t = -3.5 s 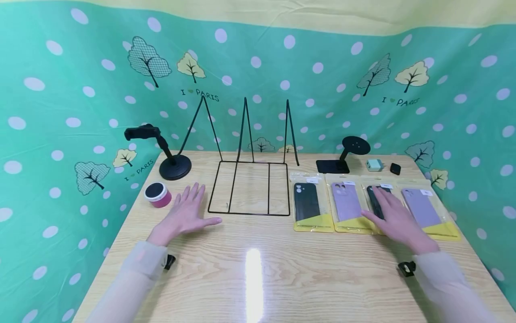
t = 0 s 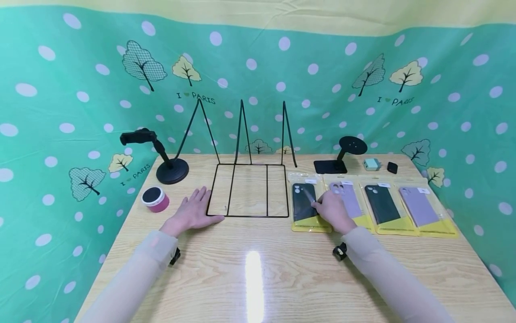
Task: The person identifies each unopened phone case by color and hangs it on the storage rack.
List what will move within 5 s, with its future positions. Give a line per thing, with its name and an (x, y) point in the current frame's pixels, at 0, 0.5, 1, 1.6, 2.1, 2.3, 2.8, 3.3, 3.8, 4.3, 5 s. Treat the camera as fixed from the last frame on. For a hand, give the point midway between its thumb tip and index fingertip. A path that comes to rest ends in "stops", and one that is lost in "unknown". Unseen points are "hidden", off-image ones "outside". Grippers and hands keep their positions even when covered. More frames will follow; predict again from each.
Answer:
black phone case in yellow pouch: (306, 203) (306, 202) (307, 202) (307, 201) (296, 204) (290, 206) (274, 213) (256, 210) (242, 203) (242, 196) (244, 185)
right hand: (312, 209) (313, 205) (316, 204) (316, 202) (306, 205) (300, 208) (286, 215) (269, 215) (255, 206) (255, 199) (256, 187)

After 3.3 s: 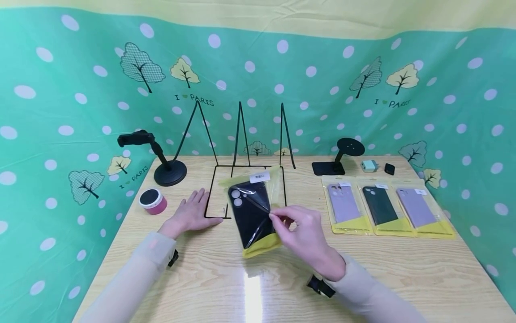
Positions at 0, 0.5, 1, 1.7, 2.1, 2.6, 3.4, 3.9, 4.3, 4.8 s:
black phone case in yellow pouch: (255, 212) (241, 205) (241, 198) (243, 187) (242, 173) (243, 147) (242, 139) (243, 135) stops
right hand: (268, 217) (254, 208) (254, 200) (254, 188) (252, 174) (252, 148) (252, 145) (253, 152) (262, 173) (302, 179)

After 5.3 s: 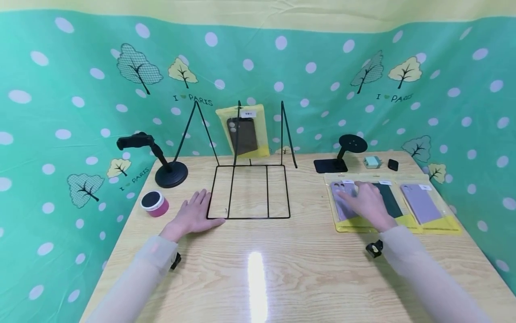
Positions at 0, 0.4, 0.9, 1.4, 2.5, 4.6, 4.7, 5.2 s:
purple phone case in yellow pouch: (347, 202) (347, 202) (347, 202) (348, 202) (346, 200) (310, 214) (309, 214) (303, 208)
right hand: (346, 187) (352, 198) (350, 205) (351, 206) (358, 197) (329, 207) (328, 206) (321, 199)

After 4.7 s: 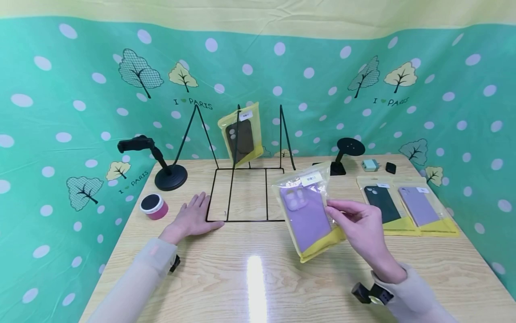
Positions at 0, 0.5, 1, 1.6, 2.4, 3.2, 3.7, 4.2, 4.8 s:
purple phone case in yellow pouch: (308, 214) (302, 209) (295, 191) (288, 165) (282, 143) (279, 139) stops
right hand: (326, 207) (319, 200) (312, 185) (300, 162) (293, 142) (297, 142) (318, 159) (345, 172) (372, 183)

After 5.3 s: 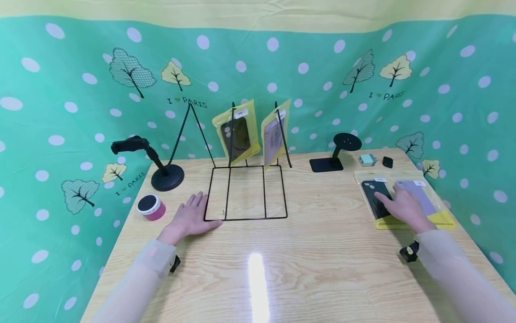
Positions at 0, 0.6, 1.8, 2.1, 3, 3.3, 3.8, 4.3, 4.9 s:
black phone case in yellow pouch: (381, 200) (379, 200) (376, 200) (372, 201) (327, 202) (308, 207) (283, 216) (257, 216) (242, 212)
right hand: (387, 188) (386, 196) (387, 198) (383, 197) (339, 192) (320, 199) (294, 207) (271, 208) (256, 203)

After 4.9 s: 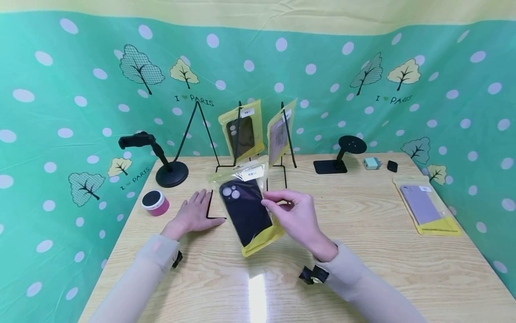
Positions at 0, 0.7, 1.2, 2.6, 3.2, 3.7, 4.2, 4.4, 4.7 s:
black phone case in yellow pouch: (248, 209) (246, 196) (245, 180) (241, 155) stops
right hand: (260, 201) (256, 189) (254, 173) (258, 159) (282, 169) (317, 181) (359, 185) (383, 188) (398, 191)

